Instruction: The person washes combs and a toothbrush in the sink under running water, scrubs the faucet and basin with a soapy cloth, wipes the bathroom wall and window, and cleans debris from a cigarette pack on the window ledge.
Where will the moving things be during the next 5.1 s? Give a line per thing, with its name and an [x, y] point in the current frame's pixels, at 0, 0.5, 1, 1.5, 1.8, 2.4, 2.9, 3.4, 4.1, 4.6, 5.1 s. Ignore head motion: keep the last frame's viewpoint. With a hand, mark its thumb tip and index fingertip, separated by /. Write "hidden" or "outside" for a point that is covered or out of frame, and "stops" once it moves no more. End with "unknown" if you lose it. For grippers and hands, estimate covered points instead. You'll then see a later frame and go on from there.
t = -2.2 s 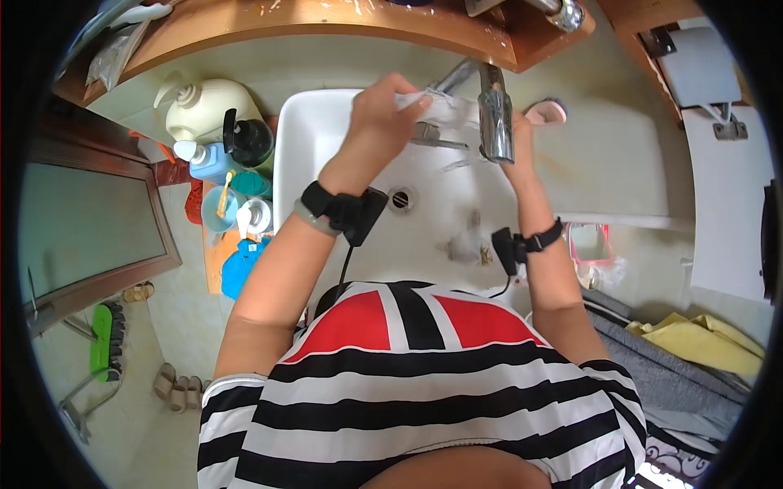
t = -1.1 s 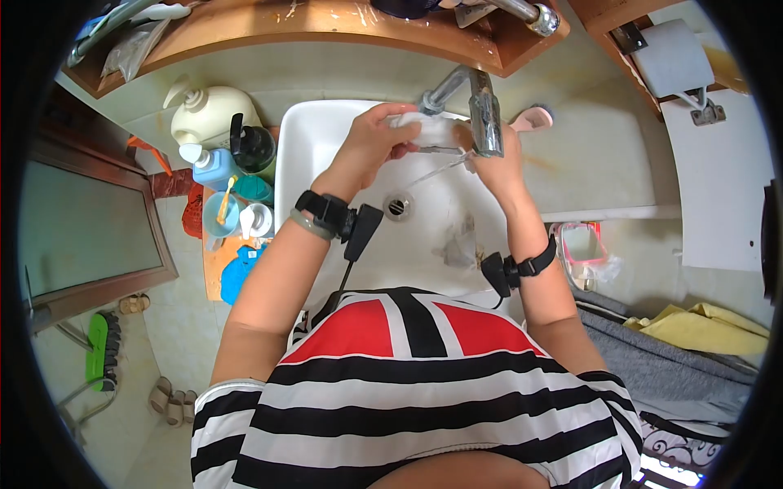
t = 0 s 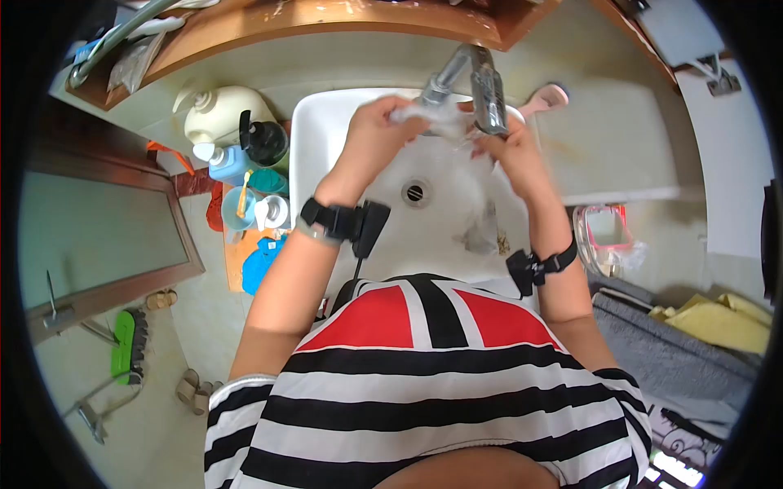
white cleaning cloth: [438, 119] [459, 175] [485, 140] [407, 233] [400, 162] [395, 160] [406, 258] [449, 264] [518, 167] [515, 212] [516, 198]
left hand: [425, 123]/[422, 116] [410, 180]/[403, 159] [364, 229]/[359, 213] [346, 236]/[342, 219] [341, 245]/[335, 228] [333, 204]/[335, 188] [338, 232]/[340, 216] [347, 235]/[348, 219] [426, 232]/[425, 215] [488, 248]/[488, 230] [447, 259]/[440, 241]
right hand: [469, 127]/[462, 117] [482, 158]/[470, 158] [478, 151]/[479, 151] [407, 234]/[407, 227] [402, 180]/[400, 169] [405, 156]/[406, 152] [409, 274]/[410, 270] [445, 275]/[444, 273] [529, 183]/[525, 180] [521, 220]/[522, 220] [528, 204]/[527, 203]

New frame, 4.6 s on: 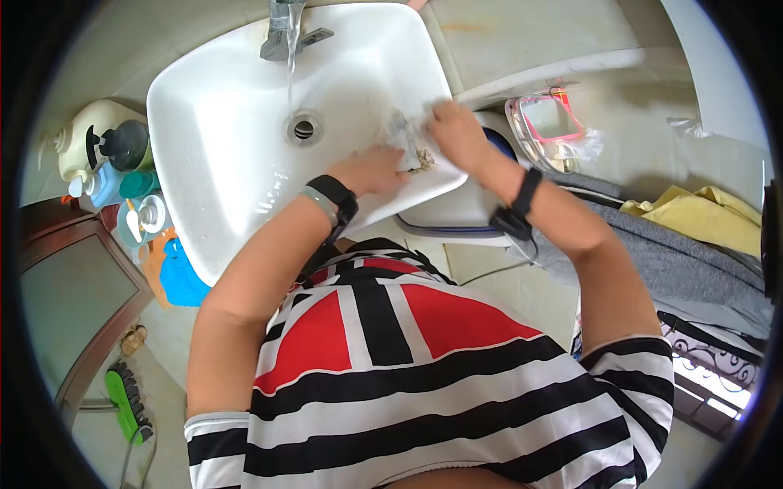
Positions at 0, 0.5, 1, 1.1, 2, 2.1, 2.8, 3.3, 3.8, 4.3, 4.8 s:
white cleaning cloth: [427, 117] [424, 100] [288, 99] [266, 101] [220, 181] [212, 138] [175, 191] [193, 64] [243, 39] [255, 30] [254, 61]
left hand: [404, 168]/[400, 147] [348, 195]/[340, 176] [260, 69]/[285, 76] [247, 70]/[279, 74] [187, 242]/[196, 243] [181, 240]/[191, 241] [171, 240]/[180, 233] [182, 244]/[184, 232] stops
right hand: [437, 125]/[438, 124] [442, 104]/[440, 104] [290, 86]/[290, 91] [266, 90]/[269, 93] [222, 175]/[223, 168] [210, 138]/[214, 128] [165, 189]/[177, 176] [194, 55]/[200, 50] [234, 62]/[230, 48] [237, 63]/[239, 44] [256, 91]/[256, 80]

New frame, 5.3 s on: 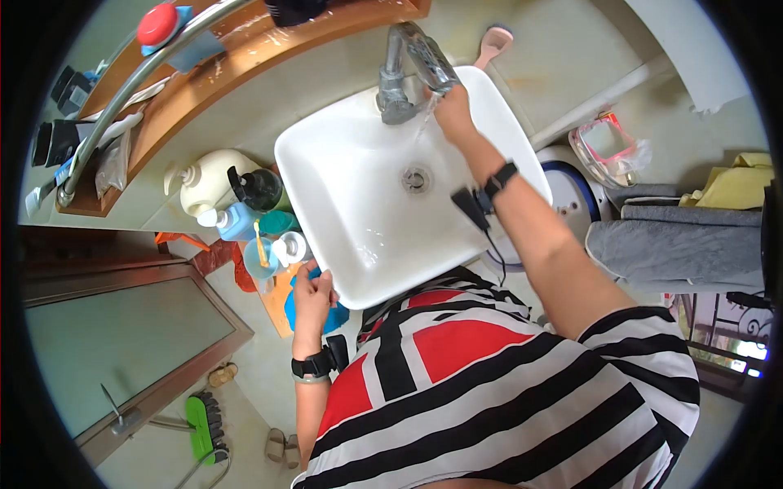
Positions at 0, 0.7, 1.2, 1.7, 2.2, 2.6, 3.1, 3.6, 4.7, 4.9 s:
white cleaning cloth: [436, 100] [386, 201] [405, 181] [385, 161] [353, 119] [357, 254] [535, 231] [557, 193] [440, 287] [457, 262]
left hand: [328, 269]/[322, 261] [327, 268]/[320, 262] [327, 268]/[321, 260] [328, 268]/[320, 259] [329, 270]/[321, 258] [332, 270]/[323, 260] [422, 290]/[404, 268] [419, 284]/[401, 264] [430, 283]/[407, 271] [431, 283]/[407, 271]
right hand: [422, 94]/[424, 73] [411, 212]/[396, 200] [413, 178]/[402, 165] [369, 174]/[377, 147] [347, 133]/[347, 118] [368, 265]/[358, 258] [530, 239]/[529, 230] [555, 196]/[556, 187] [424, 284]/[450, 276] [453, 260]/[474, 256]

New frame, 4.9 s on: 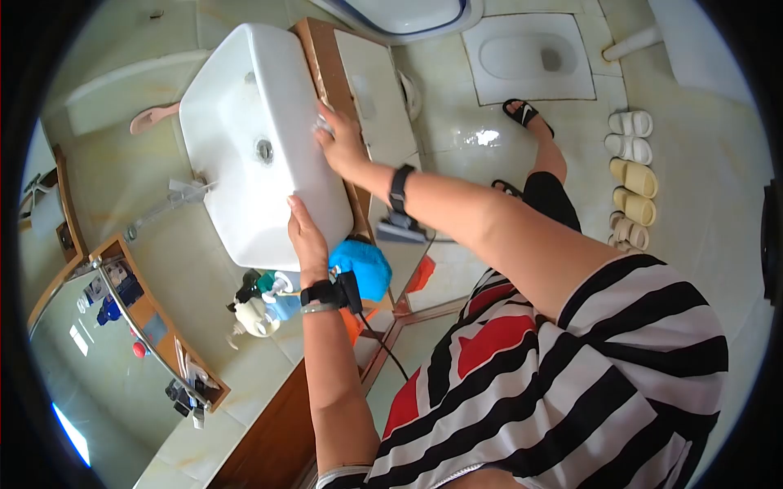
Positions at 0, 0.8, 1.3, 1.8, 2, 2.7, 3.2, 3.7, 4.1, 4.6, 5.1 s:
white cleaning cloth: [323, 125] outside [253, 5] [192, 202] [184, 206] [212, 199] [215, 192] [214, 188] [225, 175] [220, 181] [216, 187]
chrome faucet lever: [196, 183] [196, 183] [196, 183] [185, 188] [181, 189] [163, 197] [181, 195] [190, 196] [186, 197] [195, 195] [189, 194]
left hand: [289, 193]/[312, 194] [284, 195]/[299, 197] [271, 202]/[295, 197] [198, 215]/[192, 199] [190, 214]/[183, 201] [192, 210]/[200, 192] [205, 188]/[205, 180] [196, 191]/[205, 176] [221, 162]/[213, 160] [207, 171]/[214, 162] [206, 172]/[213, 161]
right hand: [318, 131]/[321, 101] outside outside/[239, 10] [163, 201]/[166, 215] [161, 208]/[165, 222] [164, 199]/[155, 197] [174, 200]/[175, 190] [181, 194]/[183, 196] [180, 187]/[168, 175] [208, 186]/[198, 174] [209, 183]/[193, 167]

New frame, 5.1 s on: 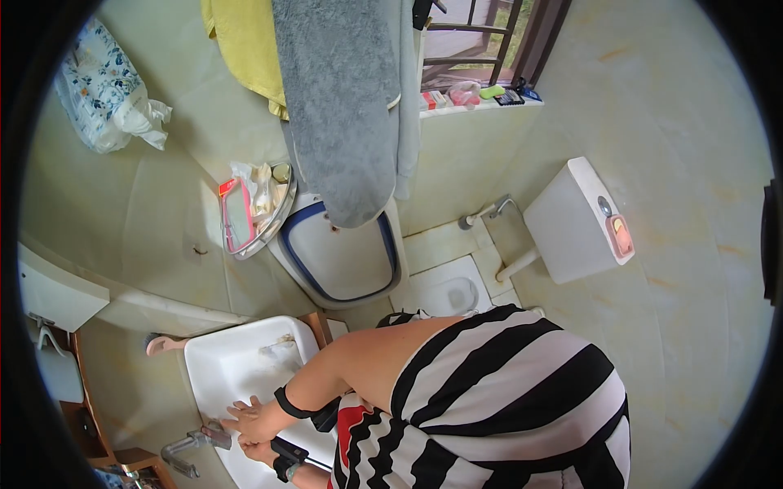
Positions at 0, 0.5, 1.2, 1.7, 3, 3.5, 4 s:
white cleaning cloth: [254, 440] [253, 445] [276, 424] [460, 320] hidden [738, 113] [713, 83]
left hand: [239, 424]/[236, 413] [247, 444]/[237, 432] [272, 419]/[257, 407] [379, 356]/[341, 329] [450, 209]/[391, 171] unknown
right hand: [242, 434]/[223, 416] [254, 442]/[250, 437] [285, 428]/[282, 418] [460, 312]/[450, 318] unknown

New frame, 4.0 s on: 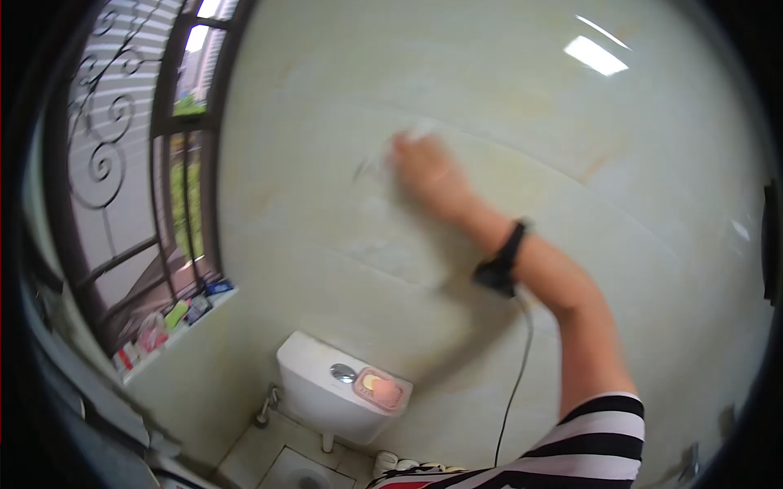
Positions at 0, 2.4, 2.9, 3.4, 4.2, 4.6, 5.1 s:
white cleaning cloth: [404, 141] hidden hidden [118, 45] [132, 232] [69, 236] [102, 265]

